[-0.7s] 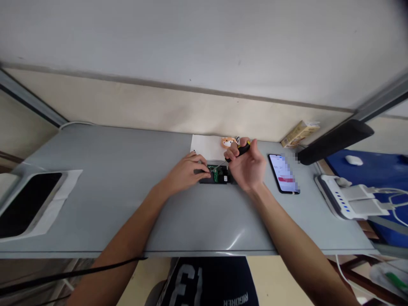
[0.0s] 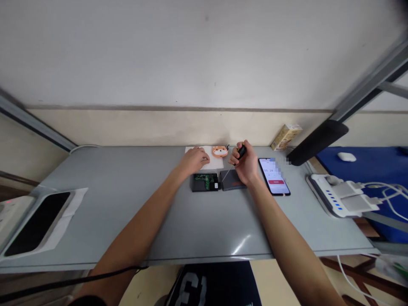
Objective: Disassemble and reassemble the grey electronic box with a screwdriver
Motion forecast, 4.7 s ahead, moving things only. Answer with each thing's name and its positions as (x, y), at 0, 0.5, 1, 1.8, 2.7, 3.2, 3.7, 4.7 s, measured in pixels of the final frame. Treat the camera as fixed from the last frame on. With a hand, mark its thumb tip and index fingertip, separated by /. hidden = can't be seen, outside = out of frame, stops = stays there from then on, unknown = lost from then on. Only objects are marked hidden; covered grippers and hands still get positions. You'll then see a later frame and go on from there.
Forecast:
black and yellow screwdriver: (240, 153) (252, 150) (239, 178) (235, 193) outside hidden hidden (235, 183)
green circuit board: (209, 180) (208, 182) (207, 178) (210, 205) stops
flat grey box base plate: (203, 184) (202, 186) (203, 183) (198, 187) (194, 184) stops
left hand: (209, 160)/(209, 162) (207, 191)/(210, 175) (212, 189)/(215, 168) (190, 187)/(194, 181) (184, 187)/(186, 183) stops
right hand: (245, 139)/(241, 149) (262, 135)/(255, 144) (234, 176)/(233, 175) (229, 192)/(227, 186) outside unknown

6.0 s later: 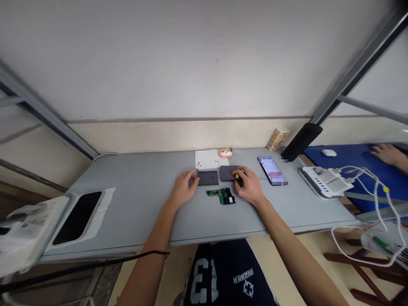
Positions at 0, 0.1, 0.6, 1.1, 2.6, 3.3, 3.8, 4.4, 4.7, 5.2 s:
black and yellow screwdriver: (239, 178) (239, 178) (239, 179) (241, 178) (218, 171) (217, 177) (244, 154) (234, 154) (235, 153) (239, 154)
green circuit board: (223, 196) (223, 196) (223, 196) (223, 196) (209, 170) (208, 175) (212, 175) stops
left hand: (197, 179)/(198, 170) (199, 180)/(199, 170) (200, 185)/(200, 176) (200, 185)/(200, 175) (193, 178)/(195, 171) (194, 179)/(197, 172) (210, 175)/(210, 159) (214, 181)/(215, 163) (214, 183)/(215, 164) (214, 183)/(214, 168)
right hand: (237, 182)/(232, 175) (238, 182)/(232, 176) (241, 184)/(232, 178) (243, 183)/(235, 178) (213, 177)/(214, 173) (211, 185)/(212, 178) (248, 142)/(240, 147) (239, 146)/(234, 153) (243, 144)/(237, 151) (249, 145)/(243, 151)

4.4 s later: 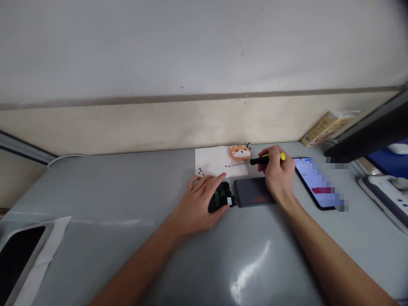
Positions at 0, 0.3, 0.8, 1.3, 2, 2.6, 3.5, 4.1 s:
black and yellow screwdriver: (260, 160) (263, 158) (272, 163) (262, 170) (258, 173) (261, 171) (260, 176) (247, 177)
tiny black screw: (229, 166) (229, 163) (229, 169) (227, 181) (222, 183) (222, 183) (224, 187) hidden
left hand: (226, 204)/(226, 175) (225, 205)/(227, 176) (226, 206)/(225, 181) (227, 206)/(221, 185) (220, 191)/(222, 189) (219, 190)/(221, 191) (220, 193)/(222, 194) (227, 203)/(226, 181)
right hand: (271, 146)/(259, 157) (280, 143)/(265, 154) (294, 147)/(280, 158) (277, 151)/(264, 165) (273, 152)/(261, 166) (275, 153)/(261, 166) (275, 153)/(263, 167) (253, 164)/(251, 167)

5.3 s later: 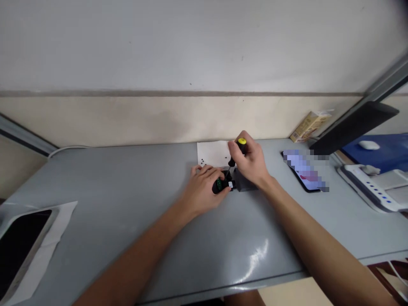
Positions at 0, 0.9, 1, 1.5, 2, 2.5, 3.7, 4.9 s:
black and yellow screwdriver: (237, 153) (247, 155) (246, 155) (242, 155) (245, 156) (244, 156) (248, 157) (251, 155)
right hand: (229, 144)/(239, 153) (237, 141)/(244, 151) (240, 140)/(244, 148) (248, 138)/(245, 146) (252, 136)/(246, 147) (254, 134)/(249, 147) stops

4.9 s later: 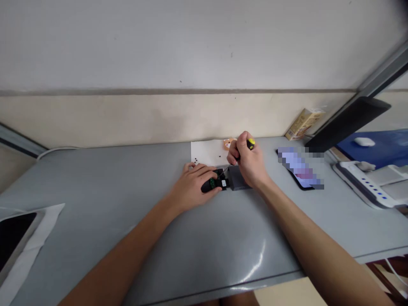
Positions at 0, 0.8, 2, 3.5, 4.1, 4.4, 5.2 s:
black and yellow screwdriver: (241, 152) (233, 148) (236, 149) (240, 149) (240, 148) (237, 153) (241, 152)
right hand: (245, 132)/(241, 145) (249, 127)/(233, 135) (251, 127)/(235, 138) (251, 126)/(238, 142) (251, 126)/(238, 140) (242, 132)/(241, 147) (248, 128)/(238, 143)

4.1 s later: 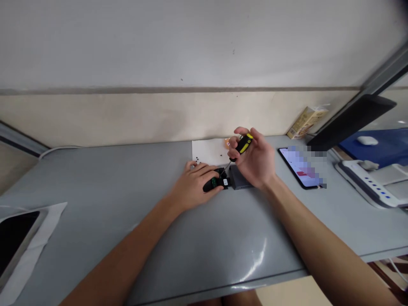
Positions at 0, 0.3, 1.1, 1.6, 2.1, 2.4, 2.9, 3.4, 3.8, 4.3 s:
right hand: (253, 124)/(240, 139) (244, 130)/(243, 145) (250, 126)/(240, 142) (254, 128)/(242, 144) (244, 133)/(240, 147) (251, 128)/(234, 140) (252, 124)/(236, 137) (255, 123)/(235, 135) (251, 126)/(240, 144) (255, 128)/(246, 137)

